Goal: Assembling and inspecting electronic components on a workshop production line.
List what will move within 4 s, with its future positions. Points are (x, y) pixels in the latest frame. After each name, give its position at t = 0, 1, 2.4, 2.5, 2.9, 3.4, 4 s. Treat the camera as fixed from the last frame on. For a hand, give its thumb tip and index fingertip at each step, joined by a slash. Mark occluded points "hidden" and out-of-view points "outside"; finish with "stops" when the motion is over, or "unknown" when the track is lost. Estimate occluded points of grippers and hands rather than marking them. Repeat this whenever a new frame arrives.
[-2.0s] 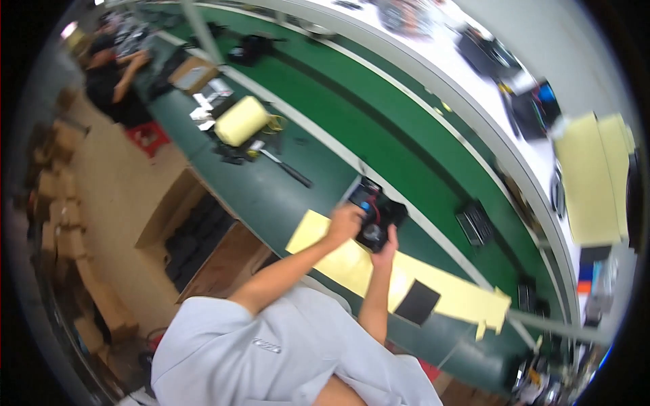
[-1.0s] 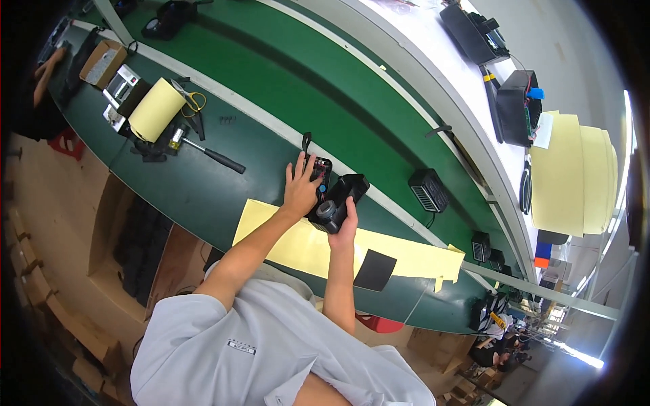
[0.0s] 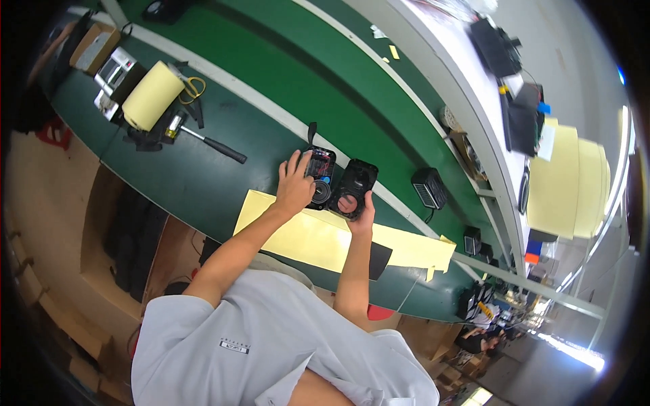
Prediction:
black portable speaker with two-part casing: (338, 185) (319, 178) stops
left hand: (314, 187)/(308, 184) (294, 161)/(294, 160) (317, 191)/(325, 179) (319, 194)/(327, 179) (311, 197)/(320, 188) (306, 223)/(321, 212) (317, 218)/(325, 209)
right hand: (372, 191)/(352, 188) (305, 188)/(311, 186) (334, 196)/(337, 188) (330, 196)/(336, 189) (329, 209)/(342, 193) (327, 212)/(336, 195) (335, 198)/(343, 190)

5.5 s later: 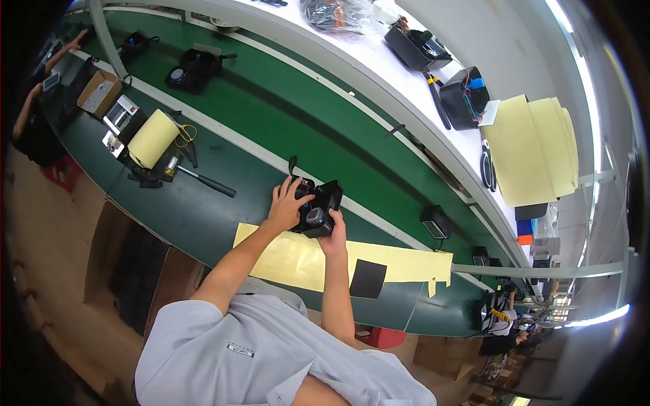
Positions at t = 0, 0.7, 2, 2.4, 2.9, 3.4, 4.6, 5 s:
black portable speaker with two-part casing: (315, 206) (319, 204) (308, 195) (307, 195) (306, 198) (301, 206) (299, 211) (294, 206)
left hand: (296, 211)/(312, 196) (305, 206)/(314, 197) (296, 206)/(299, 187) (295, 207)/(299, 187) (286, 193)/(293, 178) (298, 179)/(299, 178) (285, 187)/(279, 190) (278, 185)/(272, 188)
right hand: (330, 210)/(330, 203) (334, 211)/(335, 205) (303, 208)/(322, 194) (298, 206)/(318, 192) (295, 211)/(315, 194) (304, 186)/(315, 170) (319, 193)/(321, 195) (304, 191)/(312, 178)

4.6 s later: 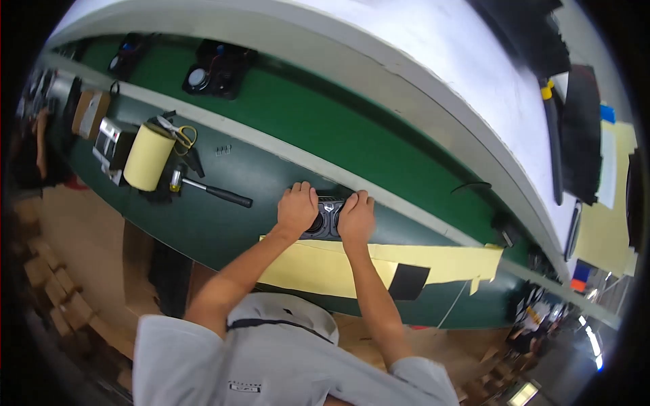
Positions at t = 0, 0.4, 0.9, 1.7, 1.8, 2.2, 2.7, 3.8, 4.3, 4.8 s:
black portable speaker with two-part casing: (326, 218) (320, 212) (314, 218) (313, 235) (312, 237) (369, 133) (399, 147) (422, 163) stops
left hand: (309, 187)/(303, 190) (300, 186)/(295, 188) (292, 193)/(283, 194) (282, 205)/(277, 200) (276, 205)/(271, 199) (236, 239)/(231, 232) (293, 258)/(298, 244) (315, 269)/(332, 254) (316, 265)/(325, 253) (278, 232)/(282, 224)
right hand: (351, 191)/(354, 190) (332, 190)/(342, 173) (312, 210)/(313, 181) (298, 227)/(305, 224) (294, 234)/(298, 232) (359, 143)/(367, 119) (373, 159)/(388, 138) (399, 252)/(402, 257) (358, 223)/(355, 216) (257, 105)/(260, 103)

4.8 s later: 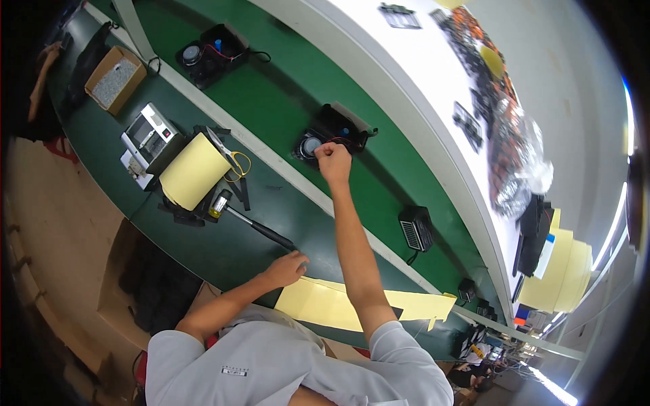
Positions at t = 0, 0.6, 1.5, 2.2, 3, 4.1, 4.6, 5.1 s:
black portable speaker with two-part casing: (331, 136) (349, 146) (346, 196) (342, 260) (351, 263) (339, 260) stops
left hand: (304, 269)/(306, 262) (335, 155)/(337, 149) (339, 200)/(331, 190) (312, 253)/(314, 239) (333, 249)/(337, 247) (331, 250)/(331, 233) (326, 247)/(326, 229) (322, 228)/(323, 227)
right hand: (317, 152)/(320, 151) (332, 225)/(338, 225) (337, 275)/(337, 268) (356, 259)/(343, 250) (363, 260)/(365, 251) (333, 259)/(357, 246) (324, 261)/(352, 245) (322, 262)/(349, 245)

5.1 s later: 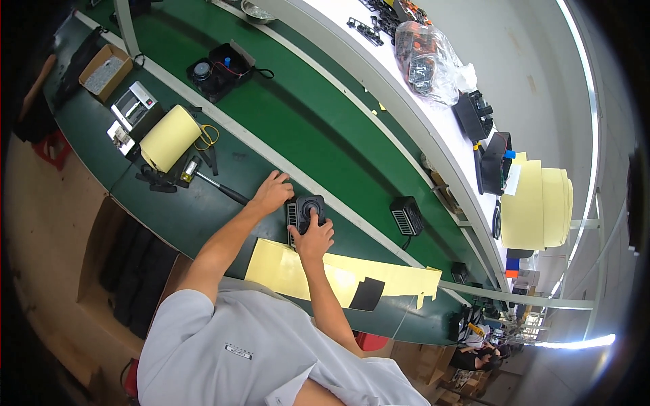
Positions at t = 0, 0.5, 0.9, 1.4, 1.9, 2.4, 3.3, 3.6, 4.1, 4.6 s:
black portable speaker with two-part casing: (306, 218) (307, 218) (306, 224) (320, 232) (326, 230) (320, 234) (385, 184) (400, 203) stops
left hand: (287, 196)/(288, 196) (289, 198)/(287, 197) (293, 191)/(292, 191) (308, 205)/(303, 210) (311, 206)/(301, 208) (311, 198)/(299, 202) (233, 248)/(231, 257) (283, 261)/(274, 260) (288, 263)/(286, 259) (284, 265)/(281, 262)
right hand: (291, 229)/(314, 210) (290, 217)/(309, 204) (299, 203)/(315, 189) (335, 225)/(341, 225) (326, 233)/(331, 232) (322, 224)/(326, 225) (368, 181)/(379, 172) (367, 205)/(384, 198) (345, 295)/(353, 299) (343, 270)/(356, 278)

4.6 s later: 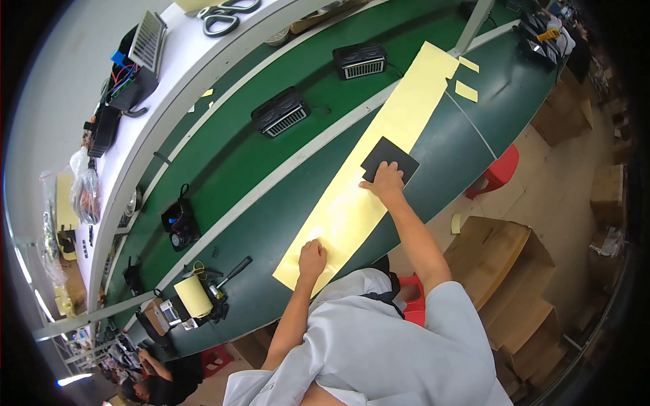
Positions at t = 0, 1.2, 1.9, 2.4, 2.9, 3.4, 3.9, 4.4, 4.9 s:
black portable speaker with two-part casing: (180, 223) (180, 223) (180, 223) (180, 223) (233, 198) (273, 224) (290, 209) stops
yellow backing strip with black foam pads: (347, 216) (335, 240) stops
left hand: (323, 248)/(320, 248) (321, 251)/(322, 252) (265, 274)/(269, 273) (192, 230)/(191, 228) (200, 196)/(199, 192) (262, 238)/(257, 238) (259, 243)/(253, 243) (263, 225)/(256, 211) (250, 218)/(243, 215)
right hand: (362, 187)/(386, 171) (350, 179)/(353, 184) (192, 219)/(198, 213) (197, 217)/(208, 213) (283, 276)/(297, 281) (272, 226)/(267, 227) (302, 191)/(290, 195) (275, 201)/(274, 203) (271, 206)/(275, 201)

